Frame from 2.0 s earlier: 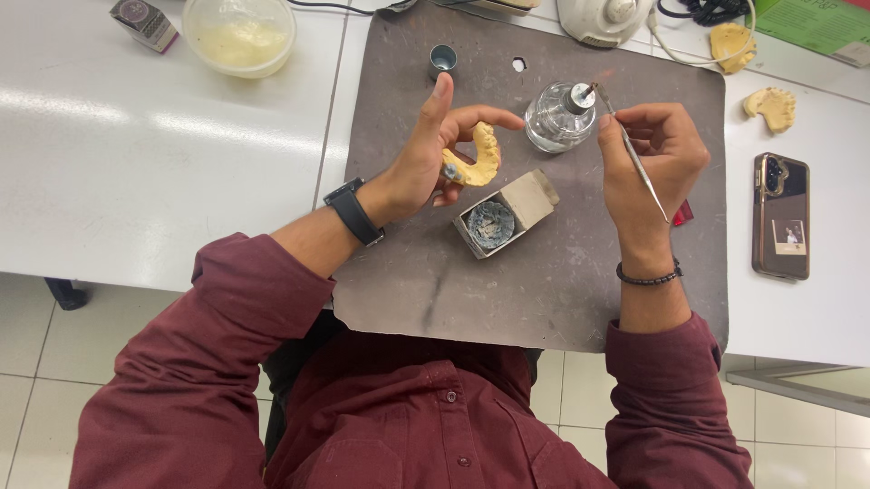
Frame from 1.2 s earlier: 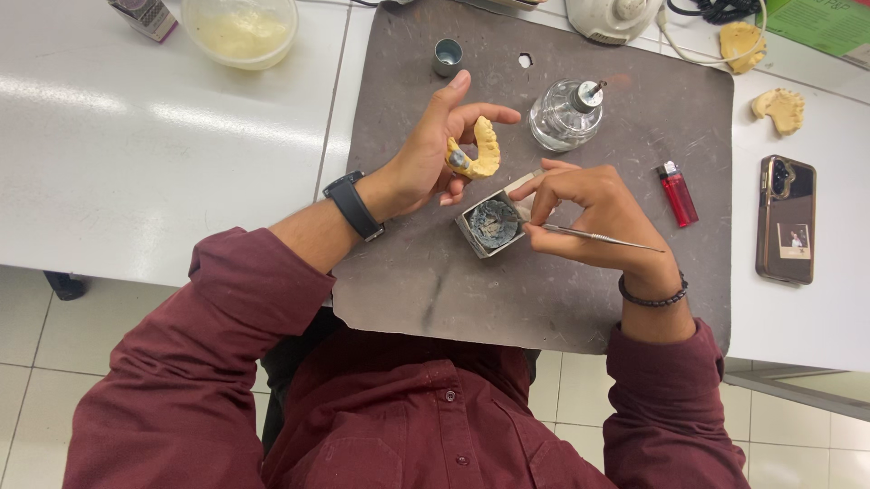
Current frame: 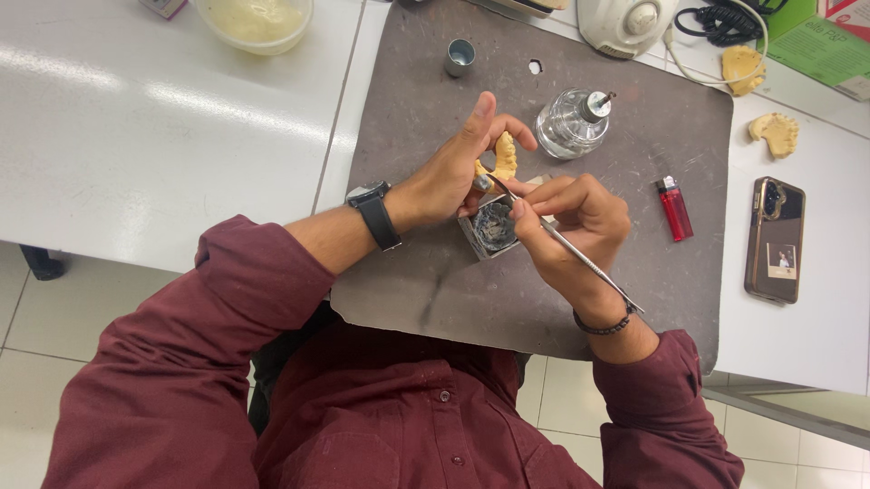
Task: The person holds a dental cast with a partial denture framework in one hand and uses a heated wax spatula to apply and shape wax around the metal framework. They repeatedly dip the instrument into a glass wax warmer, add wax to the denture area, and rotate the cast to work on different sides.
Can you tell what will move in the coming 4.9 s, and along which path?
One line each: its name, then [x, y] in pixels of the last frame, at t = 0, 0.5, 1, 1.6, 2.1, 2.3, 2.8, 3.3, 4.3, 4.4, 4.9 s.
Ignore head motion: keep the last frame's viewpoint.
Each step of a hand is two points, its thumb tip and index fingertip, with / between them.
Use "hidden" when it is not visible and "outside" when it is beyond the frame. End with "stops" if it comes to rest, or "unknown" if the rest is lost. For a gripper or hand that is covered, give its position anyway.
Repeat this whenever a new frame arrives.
yellow dental cast with blue wax: [502, 162] [501, 162] [500, 163] [494, 159] [491, 150] [487, 144] [487, 146] [493, 147] [494, 157] stops
metal wax spatula: [565, 244] [556, 251] [556, 252] [607, 229] [638, 174] [638, 171] [634, 167] [625, 222] [560, 256] stops
left hand: [476, 99]/[527, 154] [479, 103]/[524, 153] [481, 113]/[522, 154] [466, 151]/[521, 139] [456, 166]/[507, 126] [449, 146]/[502, 115] [448, 150]/[505, 114] [456, 142]/[512, 121] [475, 174]/[511, 137] stops
right hand: [517, 199]/[539, 210] [507, 202]/[528, 213] [512, 203]/[532, 216] [571, 171]/[593, 180] [627, 143]/[632, 147] [624, 139]/[628, 139] [620, 136]/[628, 133] [578, 170]/[591, 172] [508, 216]/[533, 222] stops

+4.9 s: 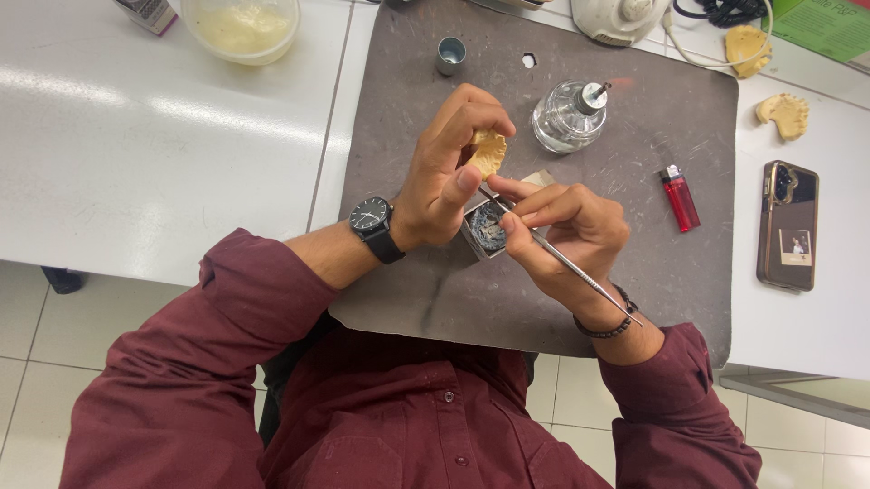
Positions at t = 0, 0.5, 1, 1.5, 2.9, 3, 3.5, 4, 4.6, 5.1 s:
yellow dental cast with blue wax: [489, 152] [489, 152] [486, 158] [475, 127] [492, 144] stops
metal wax spatula: [560, 255] [561, 255] [617, 225] [641, 154] [564, 244] [564, 246] [558, 247] [556, 250] stops
left hand: [471, 169]/[505, 131] [470, 168]/[505, 130] [460, 179]/[501, 136] [432, 103]/[479, 90] [470, 159]/[498, 127] stops
right hand: [507, 215]/[529, 221] [506, 214]/[530, 220] [569, 164]/[592, 173] [624, 120]/[629, 120] [513, 206]/[536, 210] [511, 206]/[536, 211] [506, 203]/[526, 213] [502, 206]/[519, 214] [499, 209]/[519, 215] [496, 213]/[516, 218]

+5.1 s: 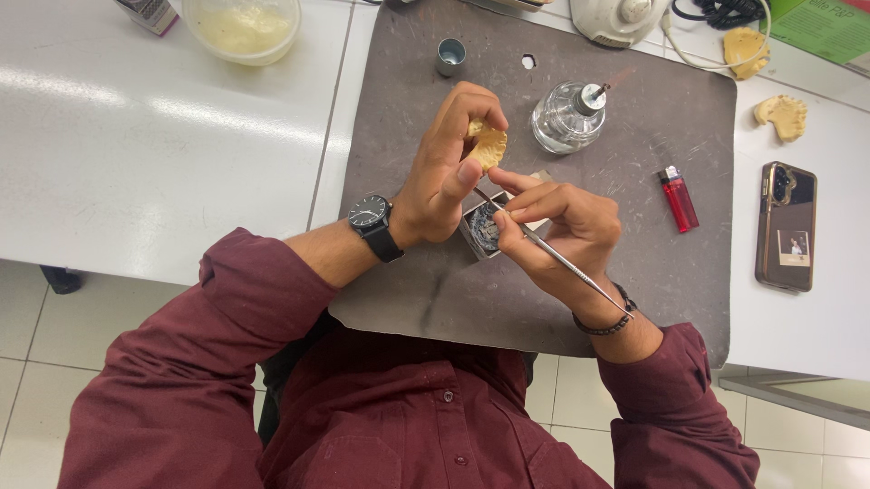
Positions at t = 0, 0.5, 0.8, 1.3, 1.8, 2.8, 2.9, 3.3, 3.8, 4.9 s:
yellow dental cast with blue wax: [489, 147] [490, 147] [490, 145] [486, 145] [492, 140] [496, 148] [496, 132] [519, 136] [538, 141] [535, 153]
metal wax spatula: [553, 253] [554, 253] [554, 252] [593, 232] [569, 237] [573, 245] [615, 223] [645, 193] [618, 206] [635, 160]
left hand: [471, 164]/[498, 125] [471, 163]/[499, 124] [470, 162]/[498, 125] [456, 148]/[491, 125] [430, 85]/[499, 113] [476, 173]/[493, 124] [503, 174]/[497, 97] [523, 179]/[524, 94] [524, 157]/[540, 108] [522, 166]/[545, 125]
right hand: [496, 214]/[517, 219] [497, 214]/[517, 220] [497, 213]/[518, 218] [551, 183]/[573, 190] [525, 196]/[545, 196] [531, 199]/[551, 200] [574, 167]/[594, 179] [620, 143]/[639, 155] [587, 154]/[608, 158] [613, 118]/[627, 118]

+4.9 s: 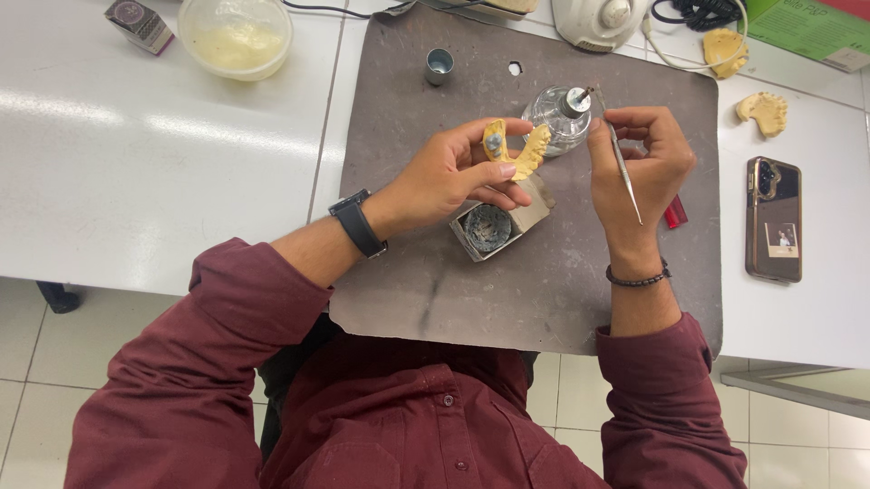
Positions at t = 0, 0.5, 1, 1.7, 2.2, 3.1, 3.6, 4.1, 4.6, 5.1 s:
yellow dental cast with blue wax: [521, 153] [523, 155] [526, 153] [515, 137] stops
metal wax spatula: [620, 158] [618, 158] [631, 160] [571, 235] stops
left hand: [509, 167]/[530, 127] [511, 166]/[532, 117] [512, 167]/[530, 115] [514, 174]/[516, 104] stops
right hand: [596, 118]/[609, 117] [595, 116]/[607, 117] [607, 118]/[614, 113] [532, 185]/[551, 189] [528, 182]/[544, 190] stops

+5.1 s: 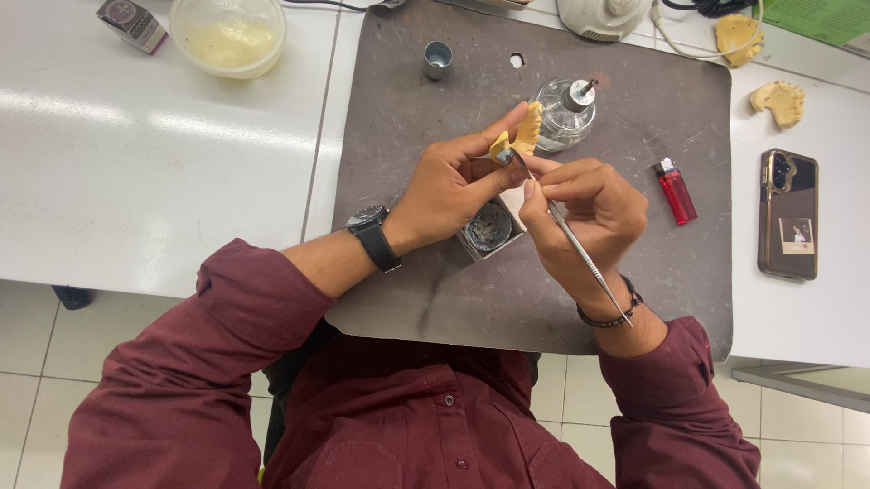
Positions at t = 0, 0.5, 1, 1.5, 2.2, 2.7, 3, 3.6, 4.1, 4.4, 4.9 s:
yellow dental cast with blue wax: [521, 136] [519, 134] [517, 133] [514, 133] [508, 149] [507, 151] [521, 162] [519, 185] [498, 187] [497, 185] [499, 172]
metal wax spatula: [571, 236] [567, 235] [578, 231] [578, 235] [588, 224] [598, 223] [604, 222] [619, 218] [617, 218] [609, 223] [607, 221]
left hand: [521, 176]/[523, 103] [517, 176]/[522, 101] [521, 174]/[521, 105] [512, 169]/[514, 98] [522, 174]/[524, 110] [523, 176]/[526, 108] [524, 181]/[533, 116] [506, 188]/[533, 136] [492, 195]/[512, 169] [494, 193]/[504, 172] [491, 181]/[512, 157]
right hand: [530, 181]/[549, 193] [526, 183]/[543, 192] [533, 177]/[550, 185] [532, 180]/[548, 187] [545, 174]/[563, 178] [547, 173]/[567, 179] [565, 173]/[588, 184] [587, 160]/[603, 176] [583, 160]/[602, 175] [571, 169]/[597, 174] [568, 168]/[592, 173]

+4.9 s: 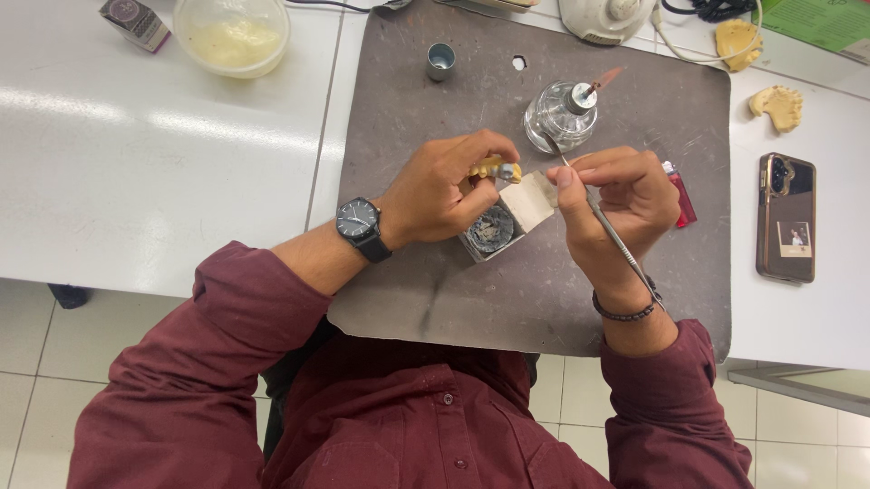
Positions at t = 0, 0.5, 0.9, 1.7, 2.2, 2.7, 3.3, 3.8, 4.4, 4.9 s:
yellow dental cast with blue wax: [496, 171] [495, 163] [488, 154] [481, 146] [472, 135] [476, 139] [484, 169] stops
metal wax spatula: [605, 221] [646, 164] [634, 148] [642, 174] [580, 230] [603, 218] [602, 222] [595, 223] stops
left hand: [488, 181]/[510, 156] [491, 174]/[509, 149] [490, 168]/[501, 135] [486, 156]/[492, 130] [479, 143]/[482, 117] [484, 146]/[491, 120] [493, 178]/[503, 153] stops
right hand: [566, 167]/[590, 172] [605, 119]/[626, 120] [611, 115]/[622, 106] [589, 133]/[605, 133] [526, 221]/[550, 227] [541, 205]/[561, 207] [540, 181]/[561, 190] [532, 184]/[554, 192] [534, 183]/[555, 186] [527, 185]/[549, 191]

